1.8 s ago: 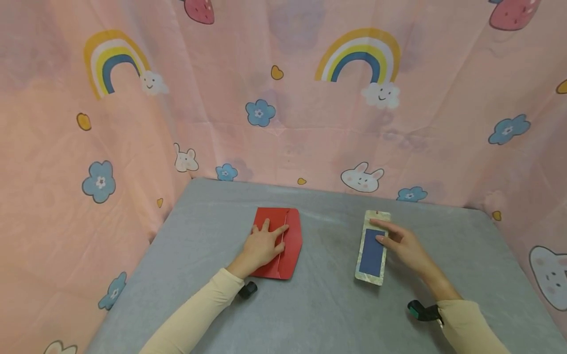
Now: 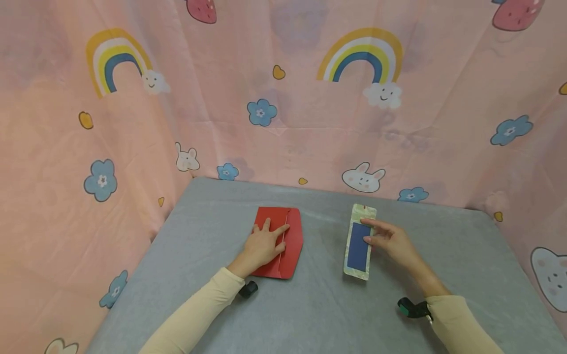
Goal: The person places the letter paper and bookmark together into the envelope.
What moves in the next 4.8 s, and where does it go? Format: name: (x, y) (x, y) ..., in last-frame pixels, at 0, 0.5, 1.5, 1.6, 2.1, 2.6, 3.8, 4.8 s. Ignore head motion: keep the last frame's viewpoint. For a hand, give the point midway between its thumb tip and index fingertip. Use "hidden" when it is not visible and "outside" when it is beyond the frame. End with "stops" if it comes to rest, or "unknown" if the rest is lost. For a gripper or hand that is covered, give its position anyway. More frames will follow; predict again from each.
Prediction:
patterned letter paper with blue bookmark: (359, 242) (356, 243) (347, 242) (346, 242) (337, 241) (328, 242) (309, 243) (298, 242)
right hand: (369, 229) (366, 229) (356, 229) (355, 229) (347, 228) (336, 230) (318, 231) (307, 231)

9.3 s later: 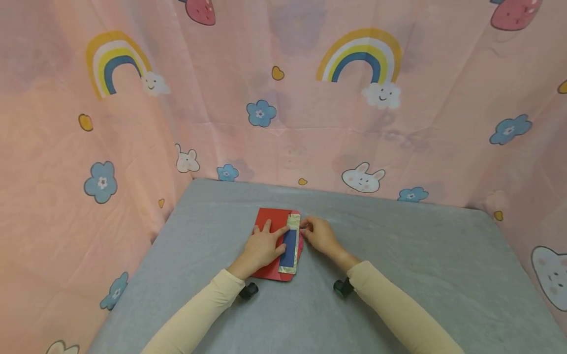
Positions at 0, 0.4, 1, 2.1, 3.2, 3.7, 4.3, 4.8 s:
patterned letter paper with blue bookmark: (290, 244) (289, 245) (289, 245) (286, 245) (286, 245) (286, 245) (284, 246) (282, 256)
right hand: (310, 228) (309, 229) (306, 233) (300, 231) (300, 230) stops

